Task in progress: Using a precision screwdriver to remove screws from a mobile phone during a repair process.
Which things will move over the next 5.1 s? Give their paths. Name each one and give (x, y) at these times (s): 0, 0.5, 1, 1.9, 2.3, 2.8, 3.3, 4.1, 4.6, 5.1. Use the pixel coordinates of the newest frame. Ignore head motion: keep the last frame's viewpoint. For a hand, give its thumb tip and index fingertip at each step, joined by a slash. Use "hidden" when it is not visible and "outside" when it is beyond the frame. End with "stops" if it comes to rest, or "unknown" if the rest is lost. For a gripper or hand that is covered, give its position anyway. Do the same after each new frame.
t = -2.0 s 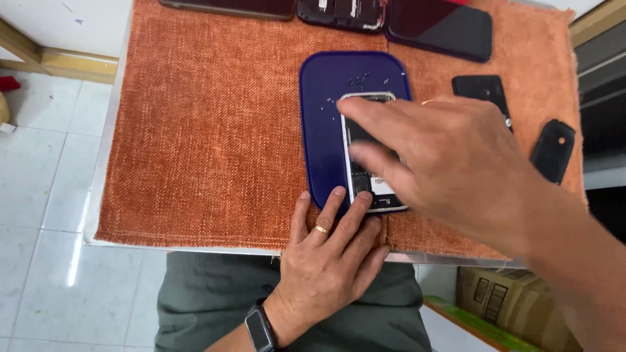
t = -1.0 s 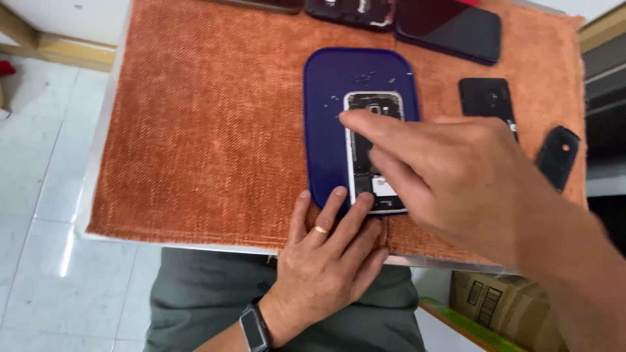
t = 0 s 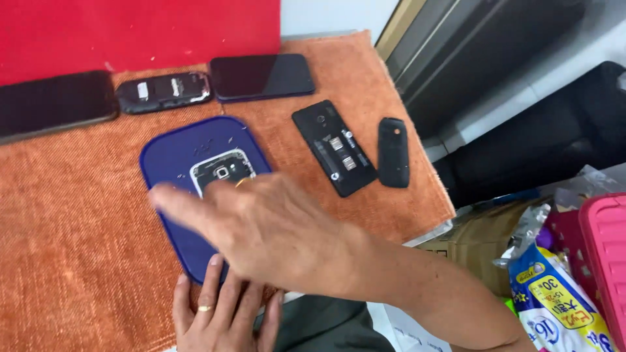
gold precision screwdriver: hidden hidden (230, 229) (233, 201) (218, 225) (227, 221) (219, 231) (221, 232) (215, 230) (214, 230)
left hand: (275, 292)/(264, 274) (275, 292)/(260, 273) (272, 291)/(256, 275) (274, 290)/(259, 272) (272, 292)/(258, 273) (295, 296)/(256, 263) (295, 291)/(255, 263) (280, 285)/(256, 262) stops
right hand: (219, 218)/(166, 196) (209, 222)/(163, 203) (210, 205)/(190, 171) (214, 205)/(219, 194) (205, 213)/(183, 204) (225, 219)/(198, 197) (216, 222)/(188, 202) (227, 224)/(193, 204) (222, 228)/(185, 210) (228, 227)/(186, 197)

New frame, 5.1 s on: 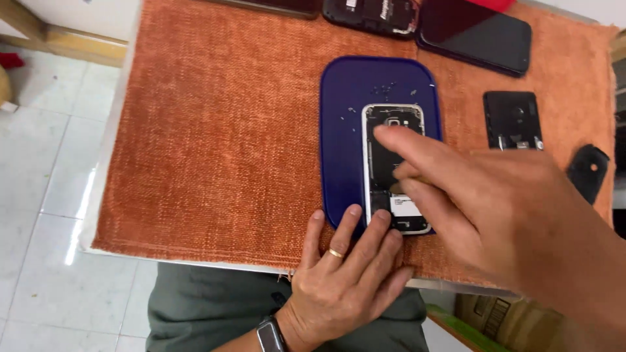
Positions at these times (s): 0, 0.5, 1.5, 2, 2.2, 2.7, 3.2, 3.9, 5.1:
gold precision screwdriver: (399, 187) (442, 183) (421, 190) (410, 194) (409, 193) (412, 192) (417, 185) (424, 175) (401, 184)
right hand: (411, 191)/(390, 137) (382, 154)/(404, 112) (410, 183)/(386, 161) (417, 193)/(371, 156) (401, 190)/(382, 154) (423, 190)/(376, 150) (399, 191)/(381, 143) (397, 181)/(380, 137) (410, 194)/(388, 150)

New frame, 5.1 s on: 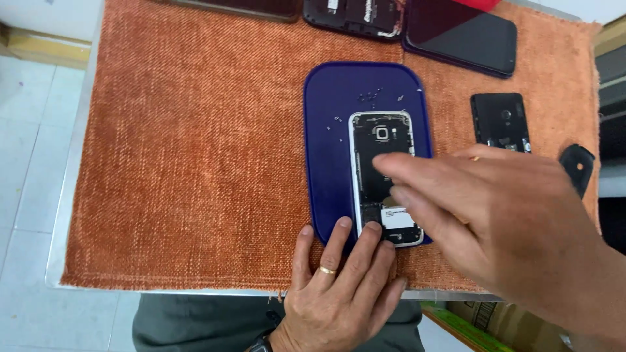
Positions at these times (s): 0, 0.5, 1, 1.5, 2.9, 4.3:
left hand: (404, 278)/(391, 247) (409, 279)/(393, 246) (394, 296)/(385, 267) (360, 305)/(351, 286) (392, 280)/(386, 252) (384, 275)/(381, 251)
right hand: (401, 210)/(377, 165) (412, 217)/(362, 179) (403, 220)/(370, 182) (404, 204)/(369, 163) (410, 182)/(395, 189) (382, 197)/(393, 194)

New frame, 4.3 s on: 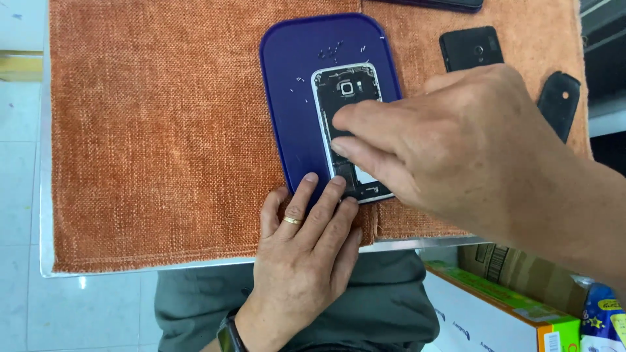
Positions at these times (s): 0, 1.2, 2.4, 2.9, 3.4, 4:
gold precision screwdriver: hidden hidden (346, 159) (350, 158) (367, 149) (380, 69)
left hand: (361, 226)/(354, 203) (367, 225)/(353, 200) (364, 220)/(351, 198) (363, 220)/(350, 197) (367, 218)/(356, 198) (370, 212)/(360, 198)
right hand: (339, 144)/(348, 138) (350, 152)/(333, 114) (352, 155)/(336, 127) (355, 147)/(336, 113) (385, 142)/(354, 92) (367, 67)/(372, 16)

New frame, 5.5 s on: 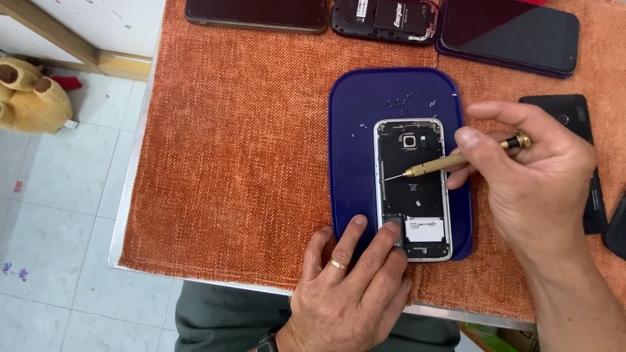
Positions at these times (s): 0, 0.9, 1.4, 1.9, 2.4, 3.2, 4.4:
gold precision screwdriver: (458, 158) (455, 159) (456, 159) (457, 159) (459, 161) (457, 171) (375, 186)
left hand: (411, 272)/(402, 256) (402, 275)/(396, 264) (404, 275)/(396, 265) (404, 275)/(396, 264) (406, 273)/(396, 264) (407, 275)/(397, 265) (391, 285)/(386, 271)
right hand: (459, 129)/(465, 112) (455, 131)/(463, 109) (454, 132)/(465, 105) (457, 133)/(469, 103) (455, 136)/(472, 104) (455, 151)/(476, 114) (386, 179)/(349, 147)

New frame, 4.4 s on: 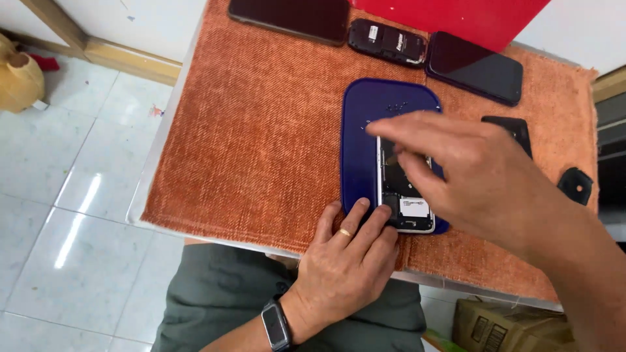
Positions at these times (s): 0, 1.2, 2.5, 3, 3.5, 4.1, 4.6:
gold precision screwdriver: (393, 158) hidden hidden hidden hidden (392, 160) (417, 141)
left hand: (395, 245)/(392, 233) (393, 254)/(396, 222) (396, 256)/(398, 218) (397, 255)/(399, 217) stops
right hand: (402, 154)/(377, 128) (393, 141)/(387, 120) (396, 148)/(375, 88) (395, 129)/(391, 126) (388, 151)/(374, 105) (391, 145)/(377, 121) (388, 168)/(393, 81)

